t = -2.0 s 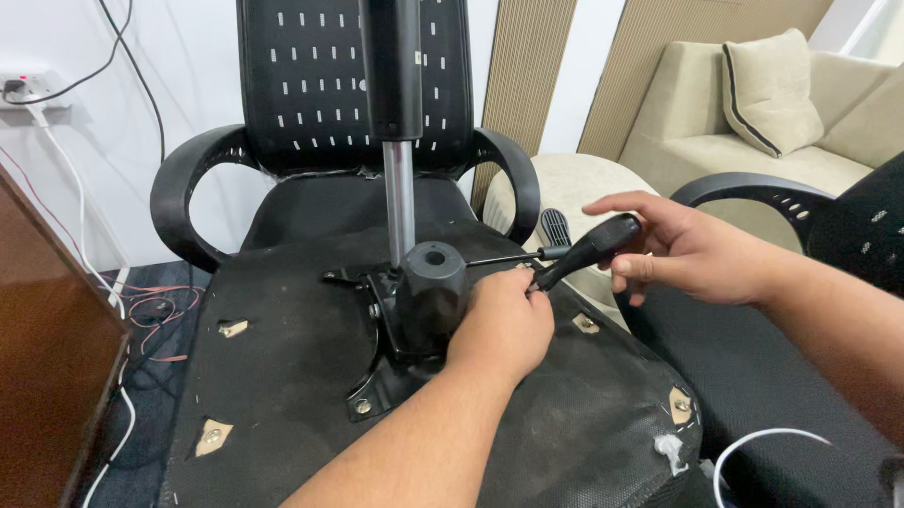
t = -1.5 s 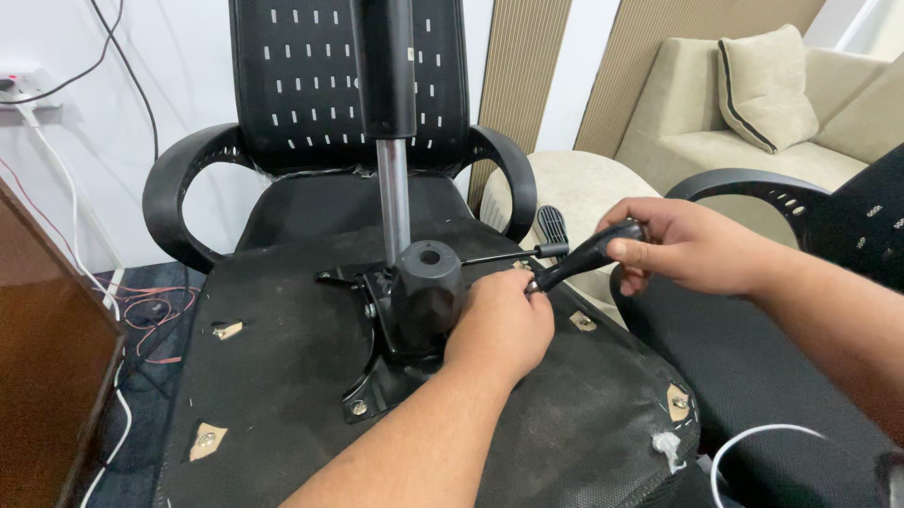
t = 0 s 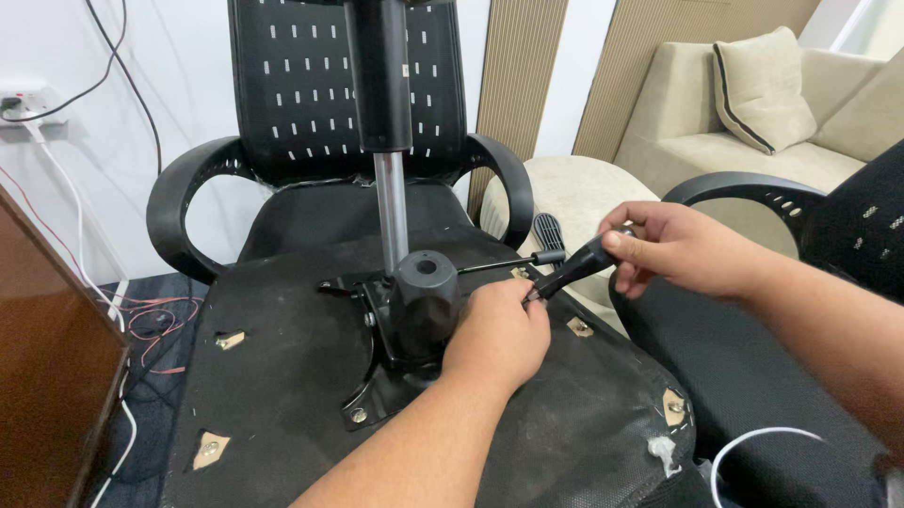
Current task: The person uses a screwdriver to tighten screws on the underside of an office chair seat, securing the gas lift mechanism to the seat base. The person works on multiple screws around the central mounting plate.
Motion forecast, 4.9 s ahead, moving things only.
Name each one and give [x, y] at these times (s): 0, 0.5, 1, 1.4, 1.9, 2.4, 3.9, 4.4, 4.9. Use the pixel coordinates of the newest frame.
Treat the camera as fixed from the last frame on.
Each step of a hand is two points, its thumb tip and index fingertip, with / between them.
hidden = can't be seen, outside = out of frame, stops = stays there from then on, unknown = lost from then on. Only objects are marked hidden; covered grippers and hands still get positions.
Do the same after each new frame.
right hand: [602, 241]/[594, 237] [609, 251]/[591, 237] [600, 254]/[587, 247] [605, 273]/[584, 251] [612, 254]/[590, 239] [600, 258]/[592, 251] [605, 243]/[588, 234] stops

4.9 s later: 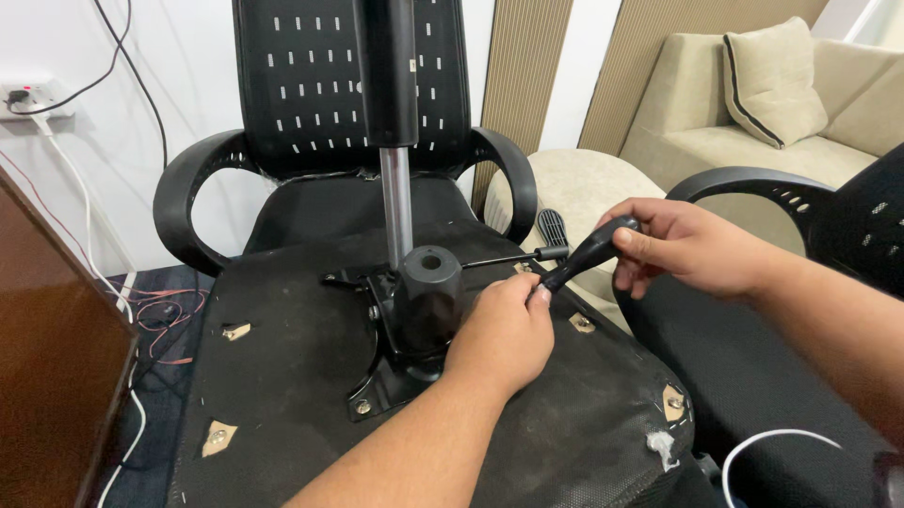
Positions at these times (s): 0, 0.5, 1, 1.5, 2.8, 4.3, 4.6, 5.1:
left hand: [542, 290]/[540, 283] [545, 293]/[543, 286] [544, 287]/[540, 283] [550, 297]/[547, 298] stops
right hand: [617, 235]/[601, 240] [613, 227]/[607, 237] [617, 235]/[595, 221] [624, 237]/[611, 235] [619, 237]/[609, 242] [625, 255]/[611, 248] [618, 261]/[603, 250] [624, 257]/[598, 223]

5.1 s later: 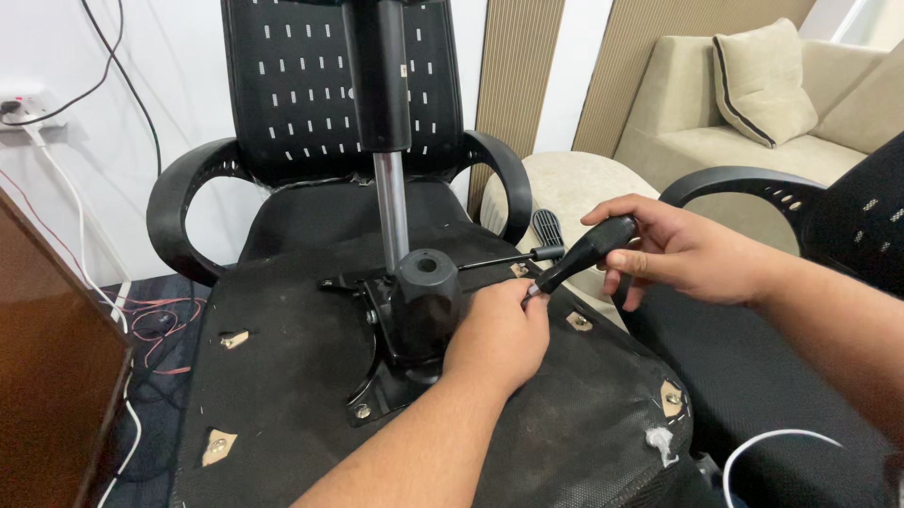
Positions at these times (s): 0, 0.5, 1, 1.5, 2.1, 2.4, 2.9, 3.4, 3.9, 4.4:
right hand: [617, 257]/[591, 224] [608, 259]/[591, 245] [617, 248]/[599, 232] [614, 253]/[599, 243] [611, 247]/[594, 246] [617, 244]/[605, 243] [624, 249]/[597, 227] [613, 232]/[610, 247] [620, 240]/[595, 220] [618, 226]/[608, 231]

